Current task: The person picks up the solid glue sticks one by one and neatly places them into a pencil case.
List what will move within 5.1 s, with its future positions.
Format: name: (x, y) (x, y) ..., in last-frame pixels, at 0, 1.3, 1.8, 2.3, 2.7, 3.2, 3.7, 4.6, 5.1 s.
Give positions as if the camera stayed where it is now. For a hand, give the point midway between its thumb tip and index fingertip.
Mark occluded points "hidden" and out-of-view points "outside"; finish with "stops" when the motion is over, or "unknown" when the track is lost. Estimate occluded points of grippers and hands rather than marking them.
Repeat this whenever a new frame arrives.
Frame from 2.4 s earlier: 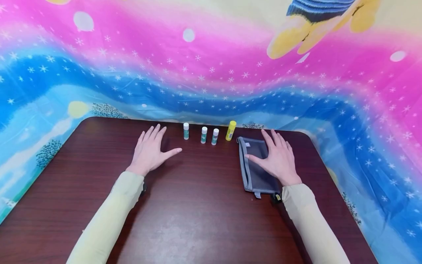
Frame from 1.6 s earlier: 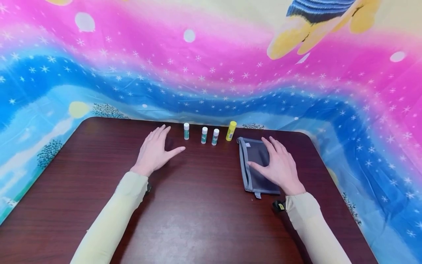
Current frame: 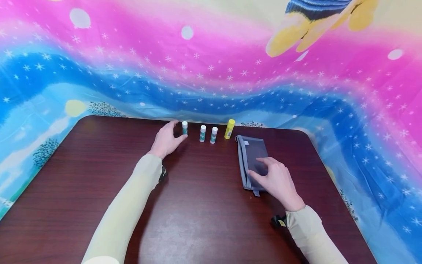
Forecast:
white and green glue stick: (185, 129) (185, 129) (185, 129) (185, 130) (185, 130) (184, 129) (184, 132) (198, 147) (208, 149)
gray mesh pencil case: (255, 164) (254, 164) (252, 164) (250, 163) (248, 164) stops
left hand: (184, 128) (186, 128) (187, 128) (187, 128) (188, 129) (186, 128) (187, 131) (201, 144) (210, 149)
right hand: (255, 166) (248, 176) (249, 175) (249, 174) (249, 173) (248, 172) stops

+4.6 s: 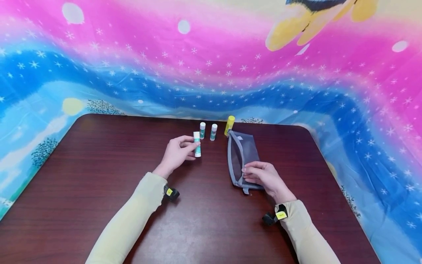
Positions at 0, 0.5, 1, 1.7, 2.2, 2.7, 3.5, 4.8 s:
white and green glue stick: (197, 144) (207, 147) (213, 145) (217, 146) (218, 147) (219, 147) (222, 149) (237, 154)
gray mesh pencil case: (245, 161) (245, 160) (245, 160) (242, 161) (240, 161) (238, 161) stops
left hand: (200, 142) (210, 147) (216, 146) (219, 148) (221, 148) (222, 149) (225, 148) (218, 143)
right hand: (246, 169) (245, 169) (245, 169) (244, 167) (242, 168) (239, 168) stops

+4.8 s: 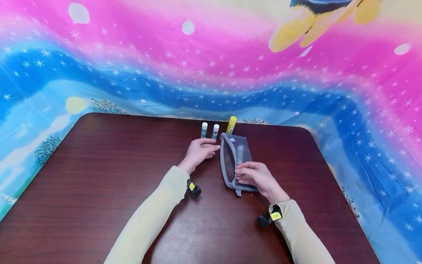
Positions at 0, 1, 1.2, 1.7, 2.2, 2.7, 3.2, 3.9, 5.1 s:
left hand: (219, 143) (206, 139) (203, 138) (199, 136) (200, 134) (202, 130) (204, 128) (206, 129) (206, 131)

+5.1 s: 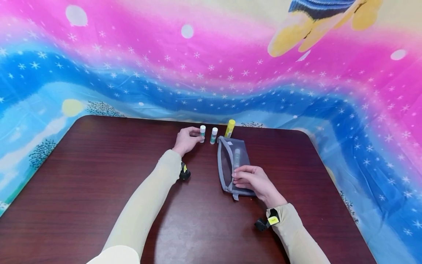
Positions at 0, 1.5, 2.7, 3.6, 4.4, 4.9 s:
white and green glue stick: (202, 133) (202, 134) (204, 140) (206, 147) (211, 154) (216, 156)
left hand: (204, 134) (204, 135) (206, 140) (209, 147) (214, 155) (218, 157)

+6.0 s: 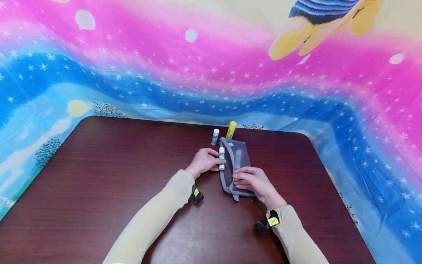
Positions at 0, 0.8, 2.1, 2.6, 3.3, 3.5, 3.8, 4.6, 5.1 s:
white and green glue stick: (222, 158) (236, 160) stops
left hand: (224, 159) (224, 158) (216, 151) (215, 149) (214, 147) (214, 146) (214, 145) (213, 138) (214, 136)

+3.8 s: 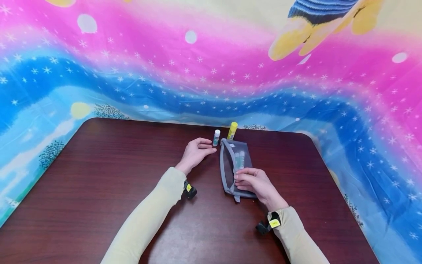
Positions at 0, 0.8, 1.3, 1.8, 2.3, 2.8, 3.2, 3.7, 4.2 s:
left hand: (215, 146) (214, 139) (215, 137) stops

